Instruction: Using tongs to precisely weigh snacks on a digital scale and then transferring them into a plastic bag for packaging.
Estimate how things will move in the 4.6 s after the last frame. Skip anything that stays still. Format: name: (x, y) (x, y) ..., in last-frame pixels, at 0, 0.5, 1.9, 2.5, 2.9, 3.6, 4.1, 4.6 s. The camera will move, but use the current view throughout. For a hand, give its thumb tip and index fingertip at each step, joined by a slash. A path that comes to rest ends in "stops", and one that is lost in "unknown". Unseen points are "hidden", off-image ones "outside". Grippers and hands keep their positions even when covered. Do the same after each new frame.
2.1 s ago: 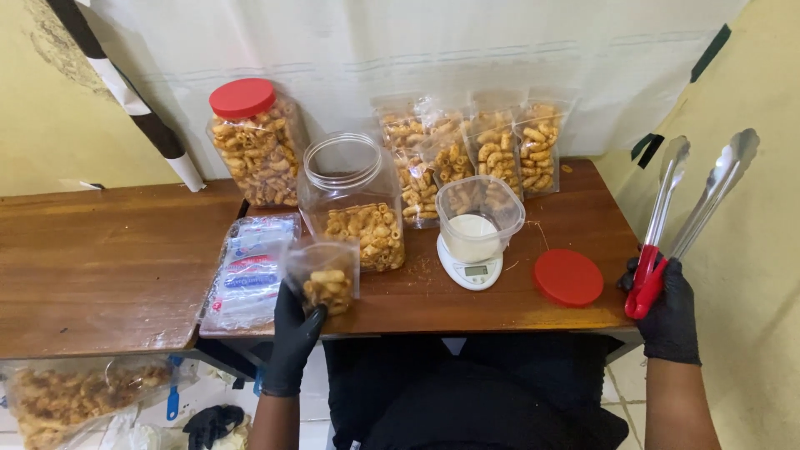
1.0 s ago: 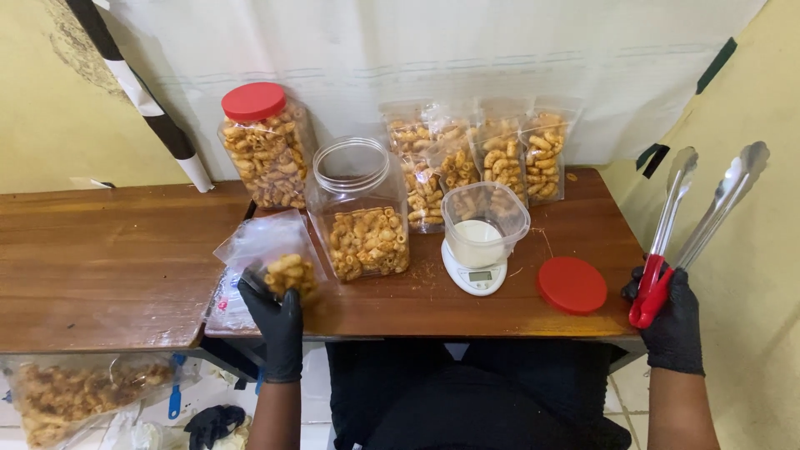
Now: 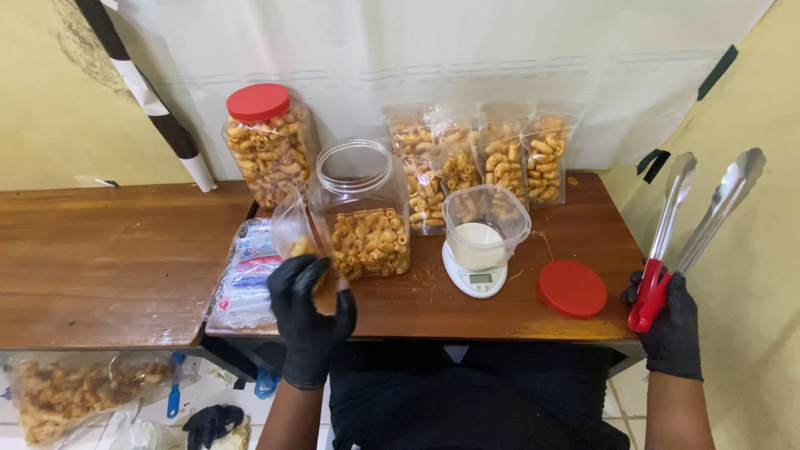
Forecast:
metal tongs with red handle: (684, 240) (679, 243) (680, 240) (682, 243) (683, 252) (511, 287) (459, 281) (531, 304)
open clear plastic snack jar: (361, 211) (361, 211) (379, 272) (377, 262) (401, 276) (417, 295) (421, 300) (413, 288)
left hand: (336, 277)/(320, 260) (357, 244)/(363, 192) (407, 338)/(329, 253) (409, 318)/(319, 270) (401, 330)/(339, 276) (408, 339)/(378, 299) (416, 342)/(393, 305) (414, 333)/(375, 296)
right hand: (678, 276)/(648, 265) (674, 274)/(646, 264) (676, 276)/(649, 266) (680, 274)/(650, 267) (665, 314)/(660, 291) (552, 323)/(559, 284) (502, 310)/(519, 296) (587, 347)/(591, 306)

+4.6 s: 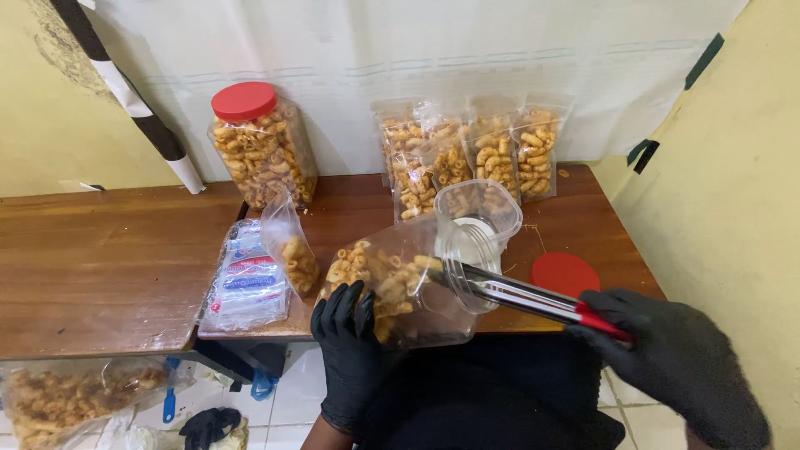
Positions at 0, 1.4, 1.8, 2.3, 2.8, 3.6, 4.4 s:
metal tongs with red handle: (525, 296) (527, 286) (458, 277) (477, 281) (466, 287) (558, 280) (578, 234)
left hand: (408, 328)/(369, 292) (378, 316)/(363, 291) (406, 328)/(370, 293) (393, 322)/(370, 291) (411, 331)/(372, 293) (407, 324)/(353, 286) (408, 327)/(354, 285)
right hand: (582, 337)/(584, 296) (582, 321)/(581, 266) (501, 290)/(515, 276) (521, 298)/(535, 285) (520, 300)/(517, 278) (623, 305)/(617, 265) (627, 274)/(639, 235)

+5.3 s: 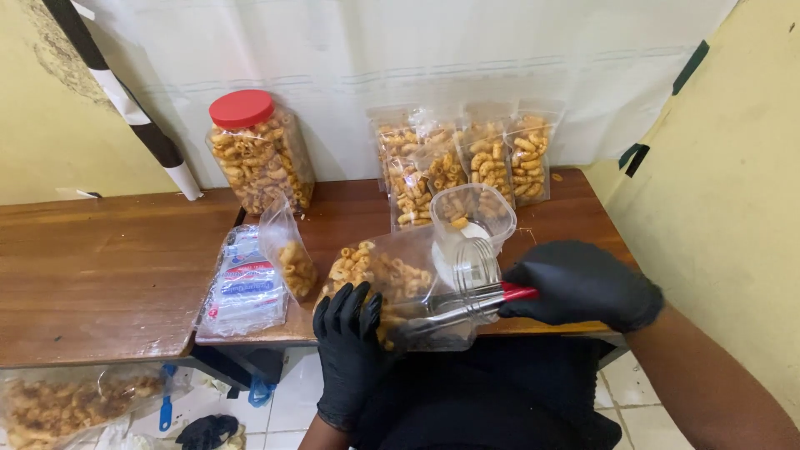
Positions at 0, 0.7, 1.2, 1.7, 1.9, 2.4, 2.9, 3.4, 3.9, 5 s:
metal tongs with red handle: (460, 306) (580, 253) (566, 222) (538, 283) (488, 278) (441, 272) (515, 293) (569, 234) (585, 250) (436, 288)
left hand: (401, 329)/(376, 294) (402, 327)/(354, 291) (397, 326)/(351, 290) (397, 330)/(345, 292) (397, 327)/(356, 295) (399, 330)/(362, 296) (398, 328)/(351, 293) (400, 329)/(347, 291) (399, 331)/(345, 291) (399, 335)/(331, 289)
right hand: (505, 316)/(513, 298) (635, 277)/(625, 247) (608, 253)/(620, 221) (591, 311)/(587, 266) (529, 306)/(527, 264) (477, 294)/(492, 270) (573, 320)/(568, 284) (608, 273)/(625, 244) (625, 300)/(635, 256) (486, 298)/(480, 269)

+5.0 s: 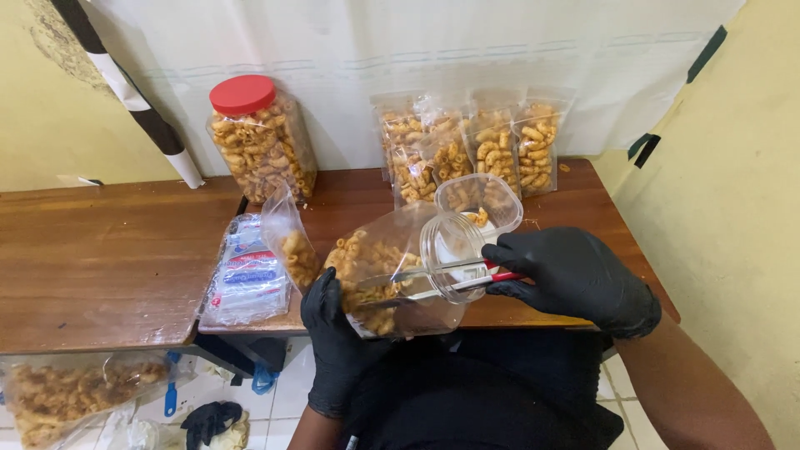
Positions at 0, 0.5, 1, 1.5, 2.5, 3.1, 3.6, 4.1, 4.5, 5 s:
metal tongs with red handle: (440, 280) (432, 276) (425, 278) (532, 263) (593, 227) (475, 254) (433, 267) (539, 260) (586, 204) (562, 215)
left hand: (402, 327)/(334, 280) (397, 337)/(329, 279) (396, 331)/(345, 270) (385, 324)/(327, 276) stops
right hand: (491, 291)/(486, 262) (491, 282)/(490, 263) (483, 284)/(484, 271) (603, 286)/(584, 245) (646, 275)/(648, 230) (523, 272)/(508, 237) (486, 271)/(492, 264) (603, 276)/(587, 243) (636, 235)/(632, 208) (608, 246)/(609, 211)

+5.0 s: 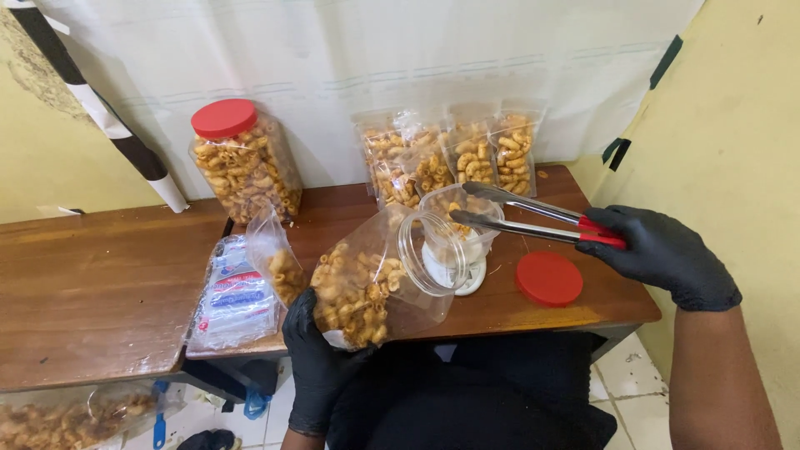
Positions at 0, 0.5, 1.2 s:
metal tongs with red handle: (540, 220) (544, 213) (473, 259)
right hand: (585, 248)/(584, 214) (590, 251)/(593, 213) (522, 275)/(510, 237)

